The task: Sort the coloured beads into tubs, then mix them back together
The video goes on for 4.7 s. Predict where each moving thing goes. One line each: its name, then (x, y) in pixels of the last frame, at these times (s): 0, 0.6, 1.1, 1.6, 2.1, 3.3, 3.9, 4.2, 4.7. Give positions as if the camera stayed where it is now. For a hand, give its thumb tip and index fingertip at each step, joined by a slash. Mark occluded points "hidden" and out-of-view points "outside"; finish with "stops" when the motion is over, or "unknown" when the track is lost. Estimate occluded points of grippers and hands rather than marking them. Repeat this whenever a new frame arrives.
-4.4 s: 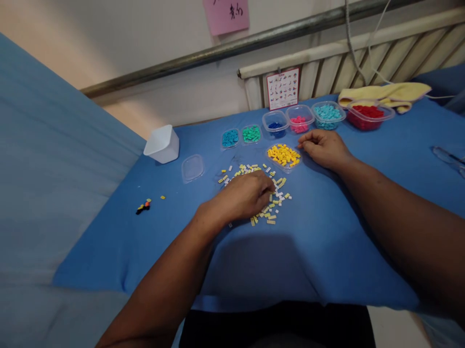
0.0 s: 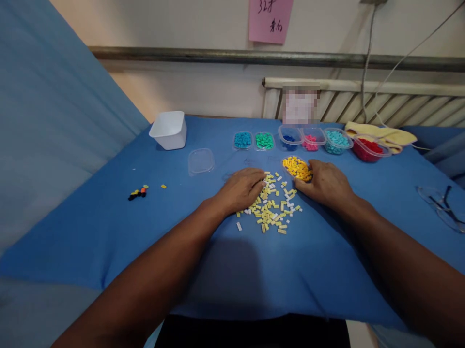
clear lid with bright yellow beads: (297, 169) (281, 160) (221, 140) stops
left hand: (265, 183)/(269, 179) (268, 187)/(268, 187) (266, 194)/(268, 191) (262, 191)/(266, 190) (254, 178)/(262, 177) (268, 185)/(267, 180) (269, 185)/(270, 183) (269, 184)/(267, 185) (234, 159)/(233, 163)
right hand: (295, 179)/(307, 169) (279, 170)/(289, 160) (211, 145)/(231, 142) (210, 141)/(224, 140) (267, 176)/(260, 181) (265, 179)/(263, 185) (266, 181)/(268, 193) (266, 182)/(269, 193) (302, 150)/(296, 166)

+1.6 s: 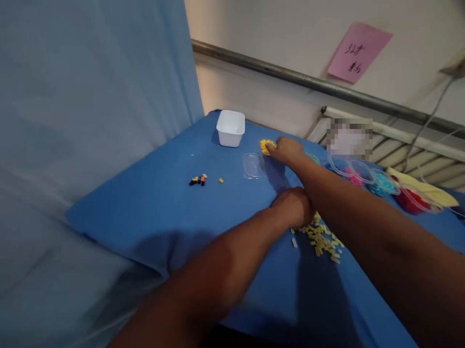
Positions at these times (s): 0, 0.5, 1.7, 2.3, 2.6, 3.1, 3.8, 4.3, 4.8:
left hand: (311, 207)/(313, 206) (307, 192)/(312, 193) (338, 204)/(337, 199) (338, 204)/(338, 203) (336, 204)/(332, 204) (301, 170)/(296, 173) (278, 140)/(279, 136) (292, 190)/(293, 192) (287, 182)/(286, 185)
right hand: (269, 146)/(276, 148) (318, 194)/(308, 196) (337, 198)/(324, 203) (332, 200)/(327, 212) (331, 200)/(327, 212) (373, 181)/(355, 194) (370, 179)/(348, 192) (405, 179)/(362, 190) (402, 179)/(361, 190)

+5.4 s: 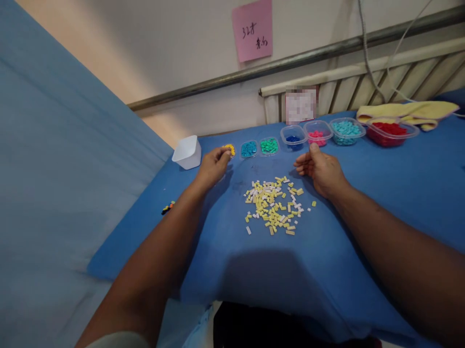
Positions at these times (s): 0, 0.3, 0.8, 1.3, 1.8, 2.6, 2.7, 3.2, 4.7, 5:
empty clear plastic lid: (214, 175) (214, 175) (214, 175) (214, 175) (214, 175) (214, 175) (215, 178) (218, 185) (227, 190) (239, 184)
pile of pale yellow and white beads: (274, 203) (274, 203) (278, 203) (282, 206) (275, 201) (271, 202) (271, 202) (271, 202) (262, 199) (262, 201)
left hand: (229, 153)/(232, 154) (253, 193)/(252, 181) (308, 203)/(294, 182) (294, 196)/(294, 186) (285, 214)/(270, 180) (205, 183)/(208, 175) (204, 185)/(207, 177) (206, 189)/(207, 187) (216, 187)/(217, 189) (228, 180)/(229, 175)
right hand: (313, 139)/(298, 161) (292, 153)/(276, 173) (343, 134)/(311, 152) (329, 135)/(307, 156) (269, 179)/(261, 181) (285, 170)/(278, 174) (296, 161)/(288, 171) (304, 169)/(298, 177) (255, 215)/(256, 204) (254, 216)/(252, 204)

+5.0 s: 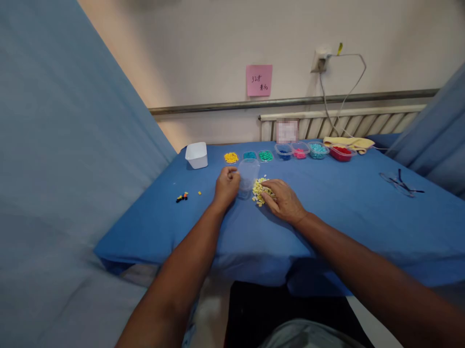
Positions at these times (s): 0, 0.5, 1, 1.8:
empty clear plastic lid: (248, 176) (279, 168) (296, 174) (296, 172)
left hand: (238, 173)/(237, 171) (257, 183)/(258, 173) (271, 195)/(269, 181) (272, 178)/(270, 171)
right hand: (262, 194)/(259, 187) (287, 169)/(290, 168) (304, 172)/(305, 170) (306, 171)/(301, 172)

